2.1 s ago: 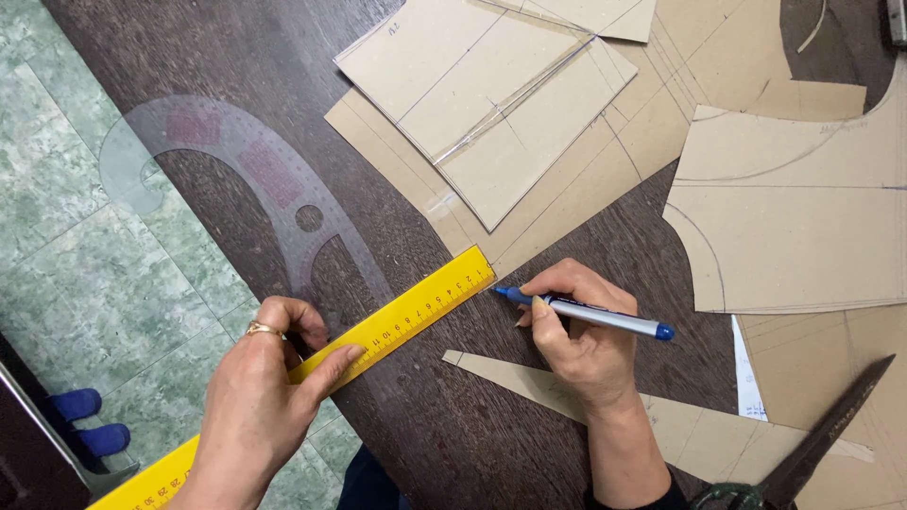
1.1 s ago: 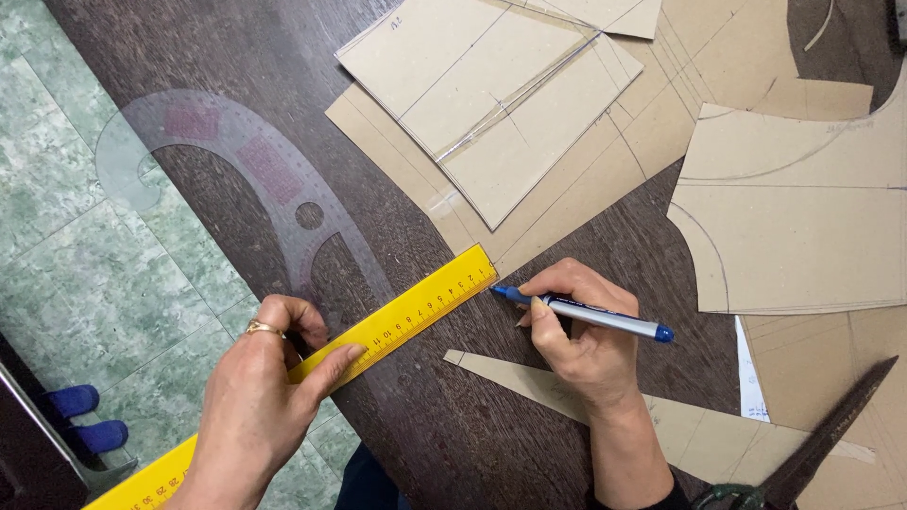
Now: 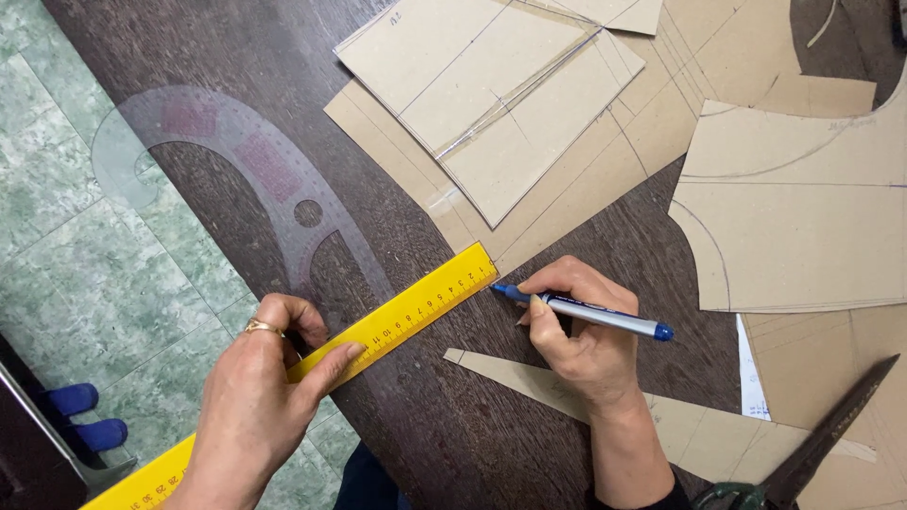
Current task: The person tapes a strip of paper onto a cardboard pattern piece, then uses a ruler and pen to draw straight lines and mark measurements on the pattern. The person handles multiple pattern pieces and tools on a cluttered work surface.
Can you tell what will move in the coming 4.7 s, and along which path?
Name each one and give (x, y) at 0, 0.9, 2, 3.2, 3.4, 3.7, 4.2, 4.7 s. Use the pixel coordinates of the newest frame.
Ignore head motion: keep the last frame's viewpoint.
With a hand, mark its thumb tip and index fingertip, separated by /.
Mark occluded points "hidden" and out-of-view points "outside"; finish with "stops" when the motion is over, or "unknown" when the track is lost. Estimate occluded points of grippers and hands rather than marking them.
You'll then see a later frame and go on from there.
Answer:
yellow straight ruler: (275, 388) (279, 385) (492, 183) (768, 197) stops
blue and silver pen: (582, 310) (585, 308) (662, 437) (582, 212) (582, 215) (580, 247) (574, 251) (571, 254)
taped cream bodice pattern piece: (550, 41) (550, 41) (550, 41) outside (558, 5) (555, 37) stops
left hand: (354, 348)/(314, 343) (358, 346)/(317, 341) (304, 252)/(268, 226) (385, 24)/outside (386, 48)/outside (383, 88)/(383, 49) (374, 99)/(393, 40) (378, 93)/(393, 40)
right hand: (530, 298)/(521, 295) (532, 295)/(524, 291) (606, 413)/(644, 380) (555, 181)/(576, 175) (545, 183)/(569, 182) (544, 216)/(564, 213) (537, 223)/(554, 219) (536, 227)/(551, 224)

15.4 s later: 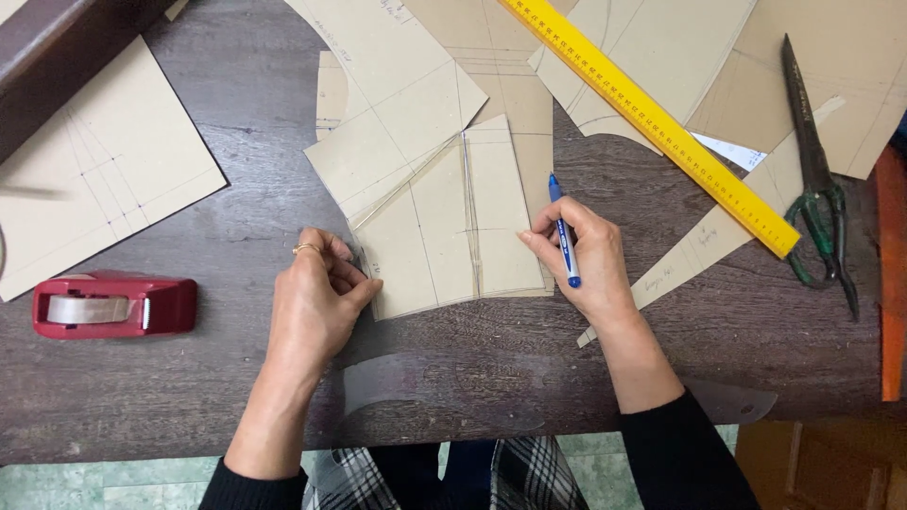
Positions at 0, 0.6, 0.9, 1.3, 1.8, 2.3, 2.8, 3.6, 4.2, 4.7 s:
left hand: (377, 291)/(348, 263) (376, 292)/(380, 265) (373, 282)/(427, 276) (441, 303)/(475, 293) (438, 289)/(474, 298) (432, 285)/(476, 298) (432, 284)/(474, 297) (437, 284)/(475, 296) (434, 282)/(473, 298) (430, 282)/(477, 297)

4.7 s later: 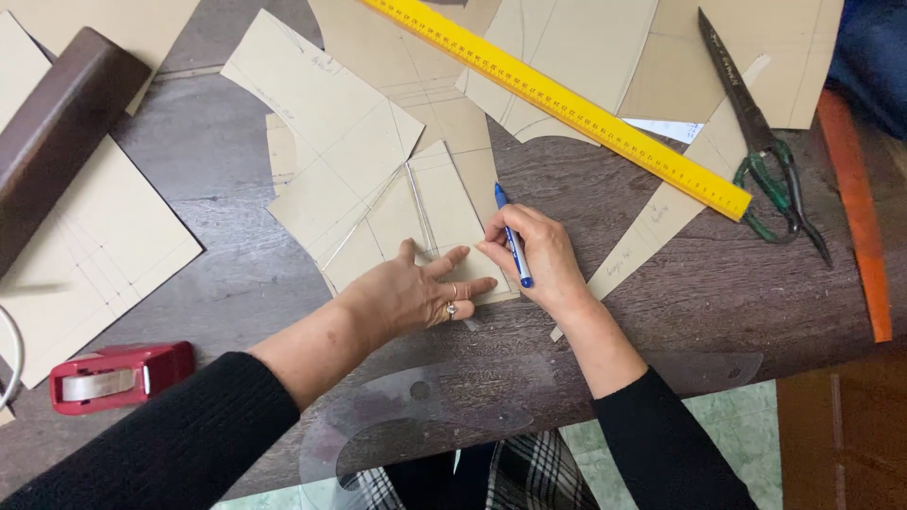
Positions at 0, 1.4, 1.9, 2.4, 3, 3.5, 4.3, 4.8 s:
yellow straight ruler: (550, 91) (550, 91) (537, 91) (561, 46) stops
blue and silver pen: (512, 235) (668, 278) (688, 184) (651, 234) (679, 226) (687, 227) (689, 226) (724, 231)
left hand: (401, 302)/(449, 308) (426, 296)/(440, 305) (426, 299)/(441, 307) (404, 295)/(439, 303) (414, 296)/(434, 303) (420, 298)/(441, 304) (429, 296)/(447, 306) (427, 294)/(450, 304)
right hand: (483, 243)/(487, 235) (647, 275)/(660, 267) (687, 210)/(698, 167) (647, 251)/(645, 218) (627, 253)/(680, 221) (624, 241)/(687, 229) (643, 244)/(680, 240) (680, 225)/(692, 223)

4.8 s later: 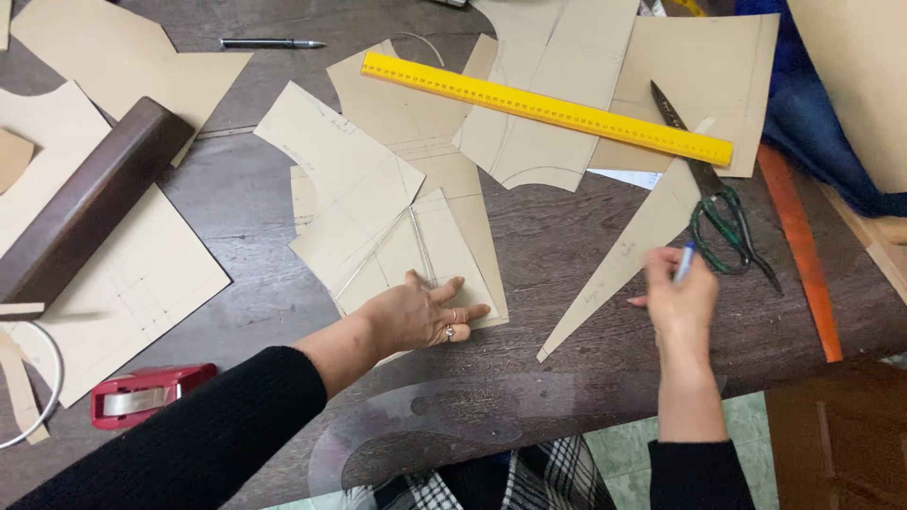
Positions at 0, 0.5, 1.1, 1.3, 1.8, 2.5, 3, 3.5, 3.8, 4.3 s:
blue and silver pen: (685, 264) (574, 294) (550, 313) (555, 323) (554, 326) (563, 321) (560, 330) (512, 379) (496, 375) (438, 400)
left hand: (428, 321)/(448, 330) (420, 321)/(446, 331) (418, 320)/(449, 330) (417, 321)/(446, 331) (417, 321)/(446, 331) (424, 321)/(445, 331) (423, 322)/(446, 332) (442, 325)/(473, 330) (437, 313)/(481, 322) (437, 311)/(477, 318)
right hand: (647, 259)/(658, 257) (603, 269)/(552, 275) (532, 314)/(528, 301) (534, 319)/(532, 312) (534, 320)/(528, 316) (549, 316)/(541, 309) (538, 323)/(535, 319) (491, 373)/(490, 367) (474, 368)/(473, 361) (423, 399)/(413, 387)

